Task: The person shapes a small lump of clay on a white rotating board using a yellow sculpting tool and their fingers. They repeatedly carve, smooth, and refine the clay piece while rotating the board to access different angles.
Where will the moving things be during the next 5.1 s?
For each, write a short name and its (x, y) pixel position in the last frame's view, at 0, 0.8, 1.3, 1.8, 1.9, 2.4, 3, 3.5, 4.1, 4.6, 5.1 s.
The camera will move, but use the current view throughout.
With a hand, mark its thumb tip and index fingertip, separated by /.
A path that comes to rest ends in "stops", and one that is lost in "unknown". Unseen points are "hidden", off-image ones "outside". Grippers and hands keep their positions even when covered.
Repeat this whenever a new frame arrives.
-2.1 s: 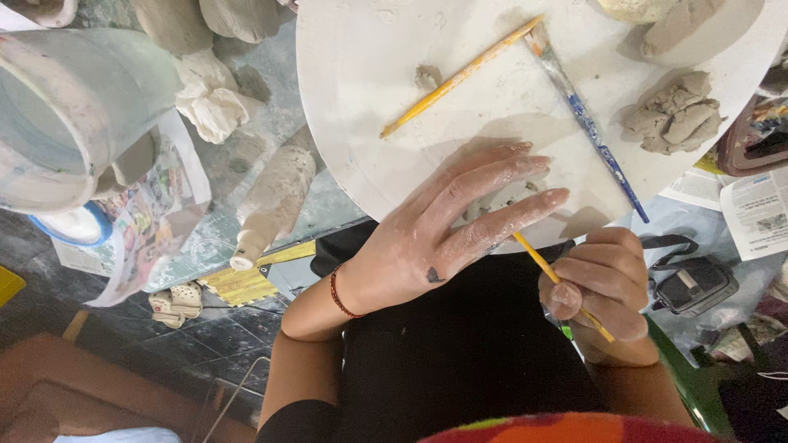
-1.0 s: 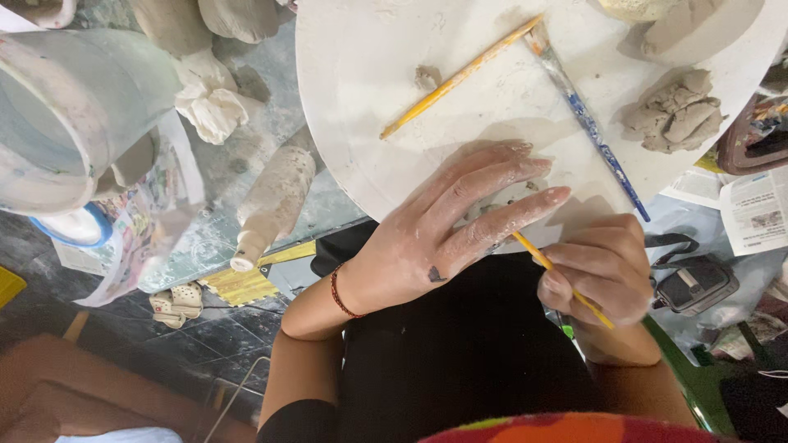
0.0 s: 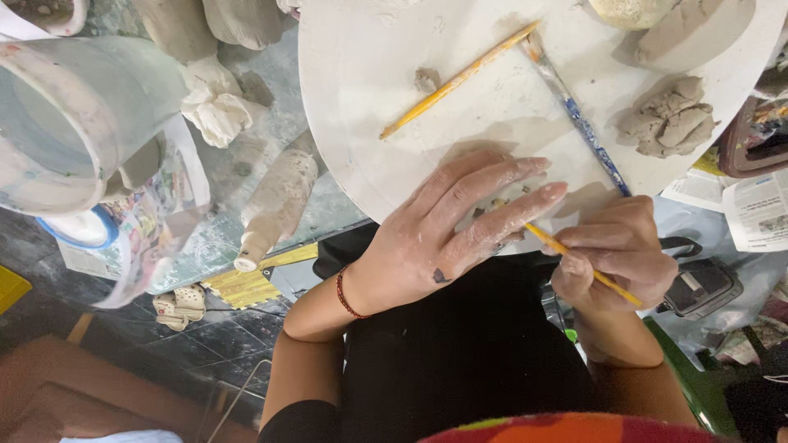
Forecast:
yellow sculpting tool: (581, 265) (585, 253) (540, 231) (521, 241) (527, 229) (531, 229) (533, 226) (551, 222) (536, 218) (561, 230) (540, 233)
flat sculpted clay figure: (505, 204) (496, 217) (504, 227) (509, 226) (507, 226) (503, 225) (501, 224) (509, 224) (505, 221) (501, 215) (499, 218)
left hand: (517, 239)/(550, 192) (501, 254)/(537, 193) (499, 249)/(544, 180) (502, 261)/(526, 179) (500, 259)/(537, 174) (501, 259)/(542, 175) (499, 256)/(537, 176) (501, 242)/(547, 175) (488, 256)/(537, 170) (517, 253)/(533, 161) (514, 254)/(533, 166)
right hand: (577, 254)/(596, 267) (556, 239)/(574, 240) (530, 224)/(549, 236) (522, 243)/(546, 251) (532, 231)/(550, 240) (539, 227)/(557, 235) (546, 233)/(564, 236) (561, 225)/(582, 227) (556, 218)/(571, 224) (571, 230)/(593, 238) (549, 234)/(568, 236)

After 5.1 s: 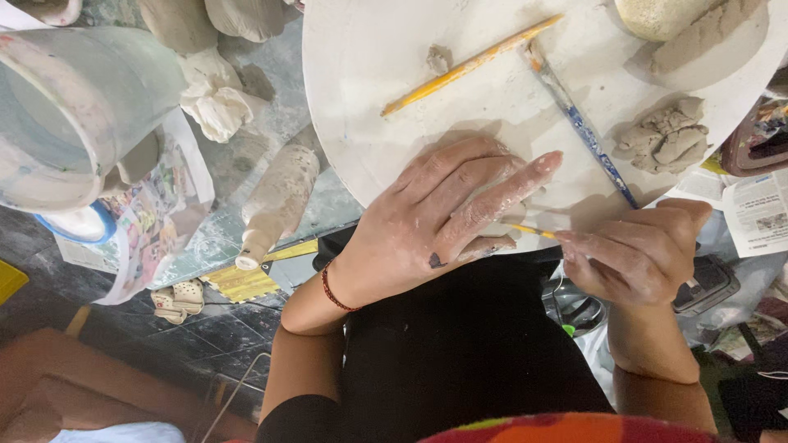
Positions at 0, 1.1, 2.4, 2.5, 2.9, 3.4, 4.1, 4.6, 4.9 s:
yellow sculpting tool: (544, 234) (634, 271) (662, 398) (651, 374) (625, 358) (629, 369) (616, 358) (631, 367) (638, 382)
flat sculpted clay figure: (505, 218) (502, 266) (503, 394) (503, 387) (505, 390) (501, 372) (504, 375) (504, 373) (506, 358)
white round rotating board: (539, 62) (553, 118) (423, 364) stops
left hand: (519, 254)/(540, 165) (495, 343)/(510, 185) (432, 411)/(549, 335) (437, 401)/(551, 327) (450, 402)/(554, 332) (441, 385)/(542, 316) (460, 398)/(546, 322) (445, 386)/(545, 319) (444, 381)/(544, 289)
right hand: (554, 234)/(573, 237) (644, 281)/(662, 269) (678, 414)/(695, 413) (668, 396)/(681, 388) (649, 375)/(686, 359) (627, 363)/(648, 373) (619, 366)/(639, 370) (624, 373)/(643, 376) (651, 389)/(670, 382)

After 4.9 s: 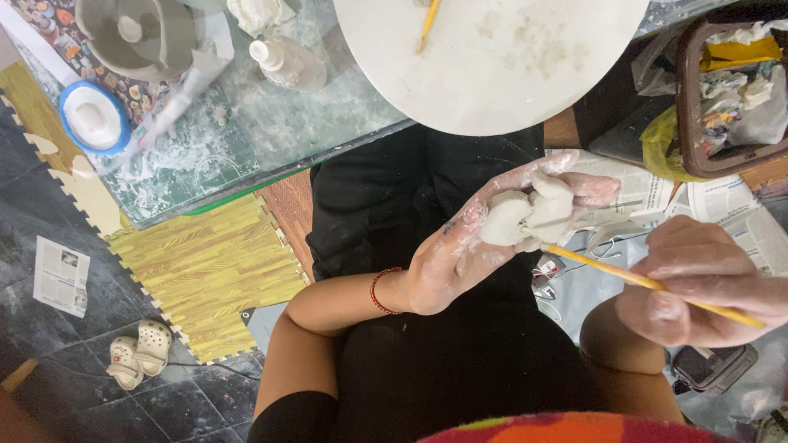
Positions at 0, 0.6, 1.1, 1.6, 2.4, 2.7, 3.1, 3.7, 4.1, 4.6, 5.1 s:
yellow sculpting tool: (650, 284) (639, 263) (649, 259) (653, 244) (617, 300) (604, 297) (580, 293) (654, 280) (638, 280) stops
flat sculpted clay figure: (527, 213) (529, 216) (536, 219) (534, 215) (525, 206) (526, 208) (529, 195) (529, 211) (533, 220) (534, 218) (529, 210)
left hand: (475, 215)/(552, 162) (468, 226)/(557, 174) (473, 224)/(564, 181) (479, 215)/(562, 173) (483, 211)/(550, 170) (484, 212)/(551, 172) (492, 211)/(548, 156) (482, 190)/(555, 184) (489, 200)/(562, 197) (487, 199)/(563, 189) (482, 195)/(552, 183)
right hand: (663, 290)/(678, 271) (668, 274)/(683, 262) (675, 256)/(694, 250) (691, 250)/(710, 232) (612, 291)/(643, 319) (595, 282)/(631, 318) (570, 280)/(603, 304) (658, 270)/(682, 272) (631, 281)/(653, 284) (644, 286)/(680, 286) (643, 282)/(716, 275)

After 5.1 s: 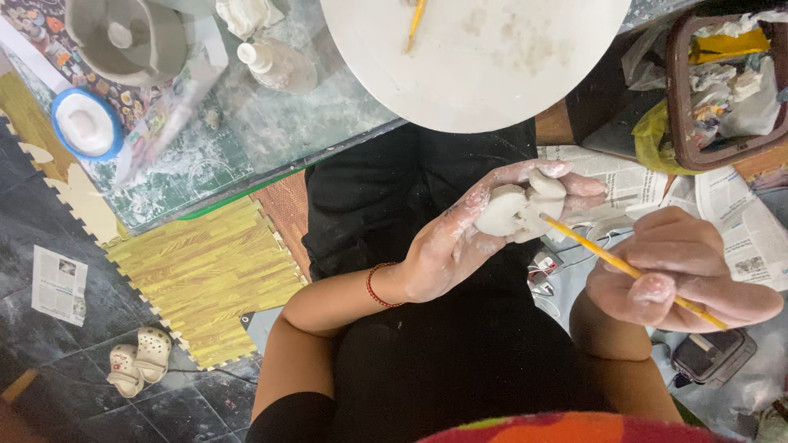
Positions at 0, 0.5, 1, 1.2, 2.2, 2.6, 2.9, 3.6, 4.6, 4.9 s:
yellow sculpting tool: (632, 271) (606, 246) (693, 147) (645, 103) (687, 61) (616, 54) outside stops
flat sculpted clay figure: (521, 208) (519, 202) (506, 146) (519, 124) (537, 83) stops
small bit of clay: hidden outside outside outside (453, 54) (456, 80) (522, 77) (554, 65) (494, 78) (415, 140)
left hand: (474, 194)/(543, 180) (473, 172)/(549, 164) (451, 137)/(504, 80) (431, 133)/(506, 54) (437, 91)/(453, 15) (472, 83)/(472, 49) (513, 107)/(511, 82) (525, 128)/(543, 76) (489, 114)/(501, 105) (431, 156)/(414, 139)
right hand: (635, 276)/(705, 268) (629, 258)/(668, 249) (579, 211)/(630, 206) (482, 179)/(585, 147) (751, 154)/(654, 129) (632, 78)/(615, 83) (559, 90)/(602, 29) (543, 76)/(580, 67) (485, 127)/(496, 65) (422, 147)/(380, 59)

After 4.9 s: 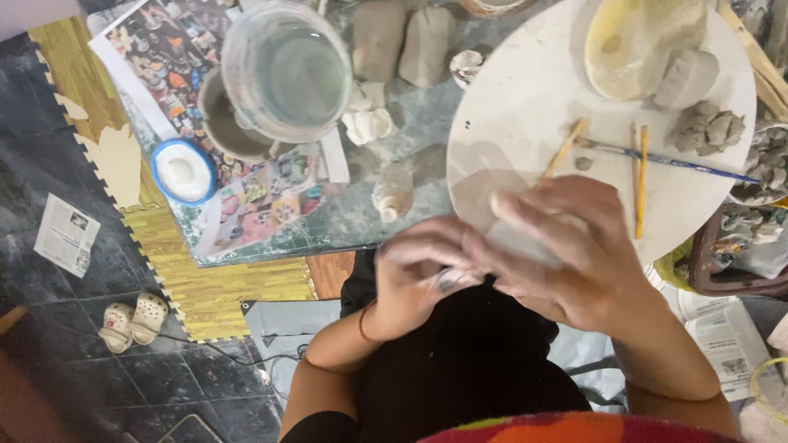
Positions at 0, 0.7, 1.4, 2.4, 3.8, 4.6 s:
small bit of clay: (480, 276) (423, 285) (461, 192) (365, 267) (593, 223) (608, 246)
small clay-smeared spray bottle: (393, 193) (440, 220) (506, 253) (381, 230) (395, 184) (395, 184)
left hand: (486, 281)/(475, 264) (417, 295)/(419, 273) (459, 206)/(458, 184) (350, 280)/(348, 262) (573, 238)/(593, 220) (583, 254)/(592, 235)
right hand: (485, 285)/(475, 232) (415, 243)/(429, 186) (478, 253)/(501, 235) (366, 243)/(369, 202) (592, 221)/(612, 217) (589, 244)/(618, 222)

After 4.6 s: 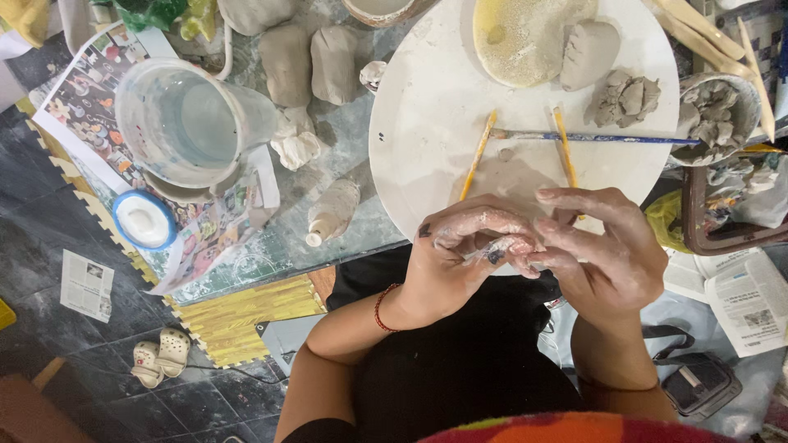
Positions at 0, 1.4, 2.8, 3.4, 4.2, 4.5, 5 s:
small bit of clay: (532, 246) (531, 244) (534, 246) (519, 225) (533, 241) (531, 242) (534, 236)
left hand: (520, 253)/(525, 234) (516, 263)/(534, 229) (522, 260)/(533, 235) (506, 244)/(533, 221) (527, 255)/(531, 232) (519, 256)/(524, 233) (526, 256)/(533, 236)
right hand: (519, 244)/(540, 220) (520, 242)/(534, 236) (534, 261)/(548, 231) (501, 250)/(519, 254) (519, 245)/(553, 241) (513, 258)/(544, 242) (530, 247)/(550, 240)

